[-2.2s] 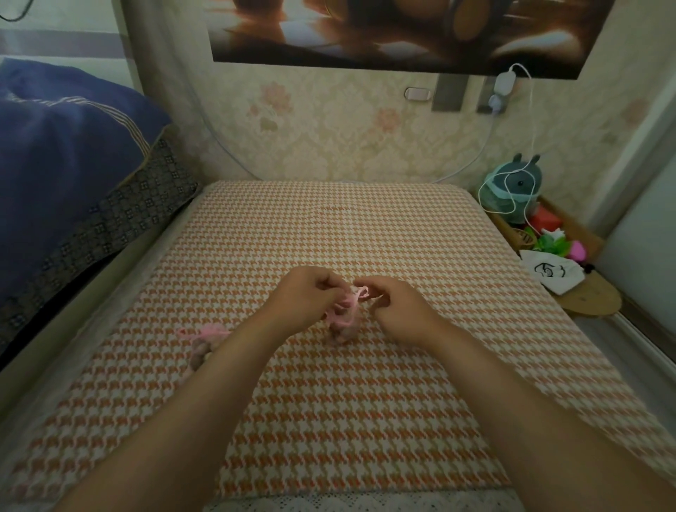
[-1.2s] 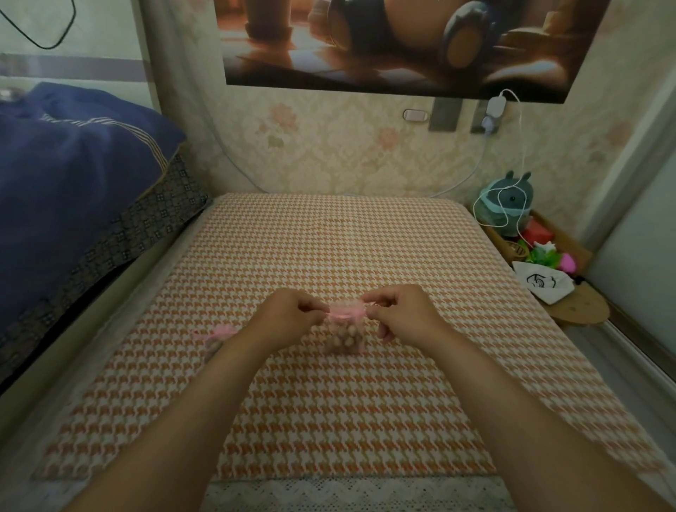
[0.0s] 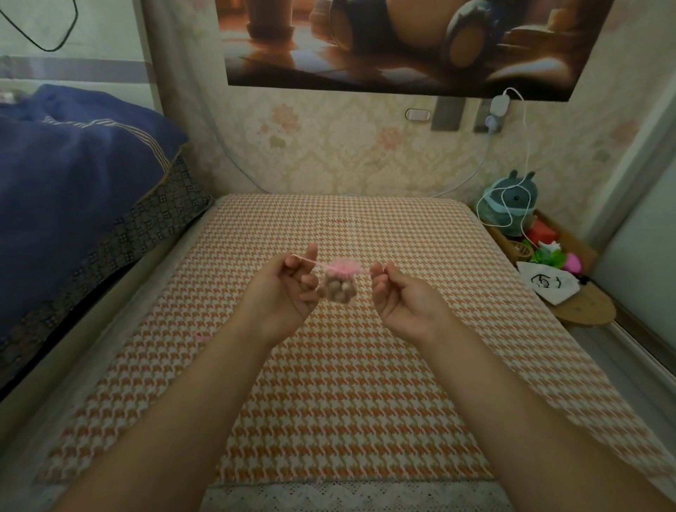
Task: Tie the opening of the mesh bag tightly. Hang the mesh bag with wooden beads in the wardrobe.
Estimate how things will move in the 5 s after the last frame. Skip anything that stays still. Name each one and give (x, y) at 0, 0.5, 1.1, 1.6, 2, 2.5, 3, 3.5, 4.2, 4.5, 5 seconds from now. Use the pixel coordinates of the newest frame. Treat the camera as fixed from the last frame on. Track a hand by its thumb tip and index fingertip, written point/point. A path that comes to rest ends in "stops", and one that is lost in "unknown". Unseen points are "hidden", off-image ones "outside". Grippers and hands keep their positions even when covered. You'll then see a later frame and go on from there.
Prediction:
pink mesh bag of wooden beads: (340, 283) (342, 311) (329, 363) (340, 352) (343, 347) (335, 343) (334, 363) (338, 360) (340, 364) (340, 363) (344, 355)
left hand: (301, 261)/(292, 265) (301, 283)/(295, 284) (284, 320)/(278, 325) (297, 319)/(302, 342) (322, 309)/(320, 334) (323, 302)/(313, 333) (325, 330)/(327, 333) (320, 320)/(323, 331) (318, 316)/(328, 325) (328, 321)/(335, 330) (340, 330)/(342, 323)
right hand: (385, 266)/(372, 268) (385, 280)/(381, 287) (351, 349)/(357, 363) (358, 322)/(357, 338) (351, 319)/(339, 308) (331, 320)/(327, 323) (332, 327)/(330, 327) (349, 337)/(342, 338) (364, 313)/(346, 323) (325, 330)/(323, 328) (335, 316)/(333, 320)

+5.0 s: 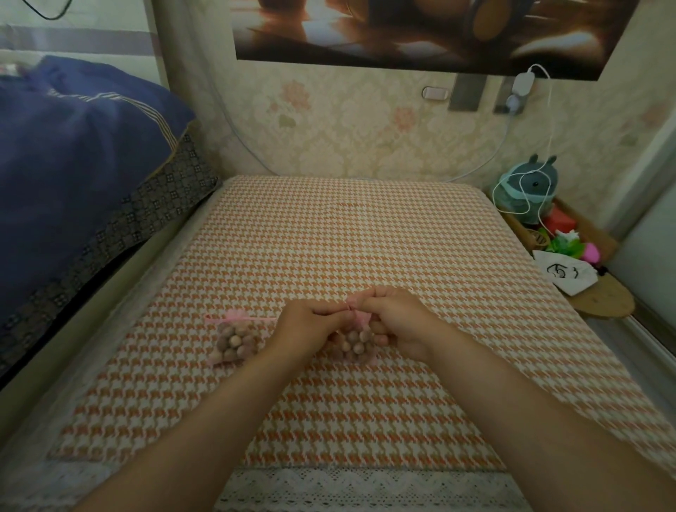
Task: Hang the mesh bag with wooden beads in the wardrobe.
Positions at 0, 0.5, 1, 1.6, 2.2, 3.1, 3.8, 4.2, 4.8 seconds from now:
pink mesh bag of wooden beads: (356, 341) (352, 342) (356, 349) (369, 360) (364, 355) (351, 361) (357, 361) stops
left hand: (353, 316)/(355, 309) (347, 308)/(349, 316) (355, 313)/(360, 321) (373, 321)/(371, 324) (355, 315)/(359, 322) (340, 326)/(342, 338) (342, 329)/(348, 336) (337, 340)/(340, 343) (336, 337)/(341, 344)
right hand: (347, 301)/(346, 306) (357, 316)/(360, 313) (365, 317)/(376, 337) (364, 315)/(369, 316) (358, 329)/(355, 332) (336, 329)/(336, 332) (345, 332)/(354, 334) (353, 335)/(361, 337) (364, 335)/(358, 337)

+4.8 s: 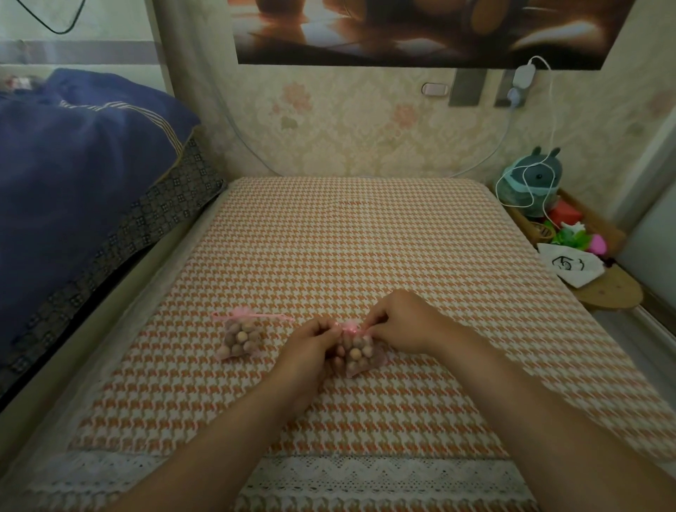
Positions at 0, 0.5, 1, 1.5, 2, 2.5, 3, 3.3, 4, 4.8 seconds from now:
pink mesh bag of wooden beads: (358, 349) (358, 351) (362, 351) (390, 322) (342, 309) stops
pink mesh bag of wooden beads: (242, 336) (242, 336) (242, 336) (242, 336) (255, 330) (268, 325) (316, 343) (314, 347) stops
left hand: (339, 331)/(343, 337) (332, 327)/(346, 329) (363, 345)/(342, 348) (376, 313)/(366, 306) (270, 302)/(266, 281) (268, 334)/(254, 323) (321, 336)/(324, 334) (296, 317)/(303, 318) (277, 331)/(274, 347) (303, 314)/(308, 313)
right hand: (366, 329)/(360, 331) (368, 329)/(365, 334) (388, 330)/(387, 343) (386, 306)/(380, 316) (303, 304)/(295, 303) (271, 324)/(287, 299) (329, 310)/(336, 340) (322, 322)/(318, 307) (311, 321)/(321, 318) (310, 308)/(309, 317)

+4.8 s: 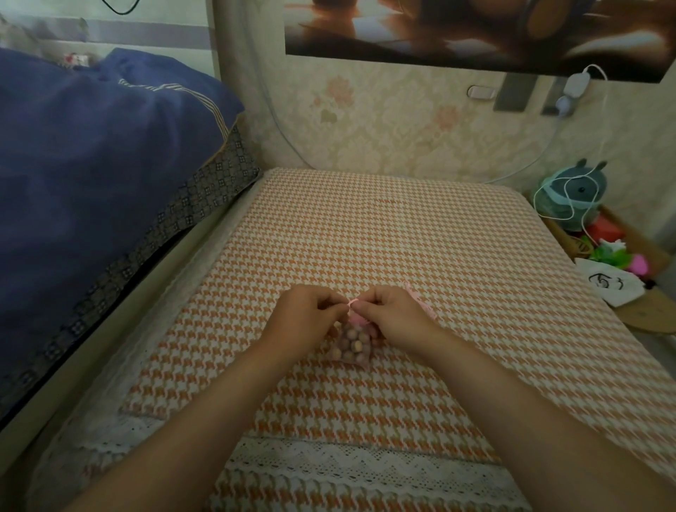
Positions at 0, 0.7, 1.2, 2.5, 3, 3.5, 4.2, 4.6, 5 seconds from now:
pink mesh bag of wooden beads: (354, 341) (353, 345) (362, 353) (368, 362) (367, 360) (368, 365) (371, 368) (375, 376) (376, 362)
left hand: (345, 306)/(351, 305) (354, 308)/(358, 318) (360, 313)/(367, 318) (372, 326)/(376, 313) (362, 323)/(364, 339) (357, 331)/(364, 341) (356, 329)/(359, 342) (358, 332)/(361, 343) (351, 338)/(354, 340)
right hand: (352, 301)/(351, 309) (361, 321)/(362, 314) (373, 318)/(378, 335) (379, 329)/(380, 337) (365, 326)/(373, 323) (356, 326)/(352, 323) (364, 328)/(360, 324) (366, 333)/(355, 328) (382, 309)/(384, 322)

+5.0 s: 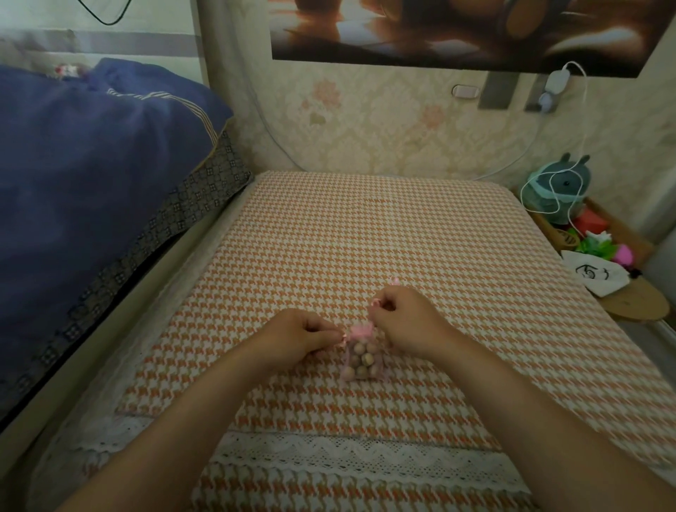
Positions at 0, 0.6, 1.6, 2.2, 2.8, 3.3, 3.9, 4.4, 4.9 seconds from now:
pink mesh bag of wooden beads: (363, 356) (364, 357) (354, 349) (349, 346) (348, 349) (344, 343) (348, 356) (362, 362) (356, 365)
left hand: (340, 334)/(343, 336) (316, 328)/(332, 352) (340, 319)/(345, 315) (340, 313)/(343, 305) (347, 311)/(351, 314) (343, 308)/(349, 324) (364, 326)/(367, 334) (370, 331)/(372, 334) (361, 326)/(366, 328)
right hand: (369, 305)/(371, 318) (385, 320)/(376, 337) (347, 314)/(349, 319) (347, 312)/(345, 319) (340, 309)/(343, 311) (345, 316)/(350, 317) (350, 310)/(350, 312) (369, 322)/(370, 330) (366, 332)/(367, 338)

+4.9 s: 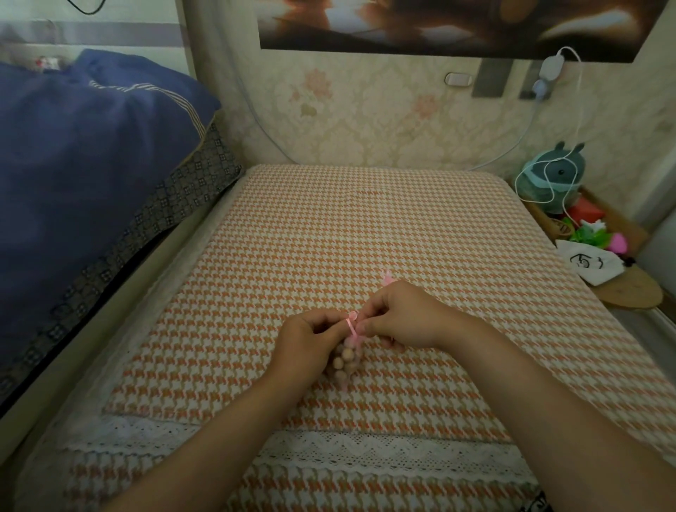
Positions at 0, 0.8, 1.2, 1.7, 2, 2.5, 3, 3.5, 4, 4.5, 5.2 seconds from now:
pink mesh bag of wooden beads: (389, 280) (389, 280) (389, 280) (389, 280) (389, 280) (389, 280) (389, 280) (389, 280) (419, 264) (439, 254) (587, 5)
pink mesh bag of wooden beads: (346, 359) (335, 352) (330, 348) (329, 352) (333, 352) (339, 348) (335, 342) (347, 323) (407, 287) (429, 273) (533, 166)
left hand: (351, 320)/(356, 322) (323, 309)/(334, 330) (322, 306)/(331, 319) (320, 309)/(327, 324) (313, 308)/(332, 322) (308, 309)/(330, 320) (303, 292)/(314, 301) (347, 330)/(342, 314) (399, 280)/(391, 277) (428, 301)/(391, 306) (492, 182)/(481, 175)
right hand: (356, 326)/(358, 332) (330, 319)/(326, 314) (328, 313)/(332, 319) (321, 320)/(330, 324) (329, 317)/(340, 320) (353, 330)/(360, 337) (352, 343)/(346, 328) (358, 344)/(345, 328) (410, 305)/(389, 277) (422, 276)/(420, 269) (525, 172)/(522, 163)

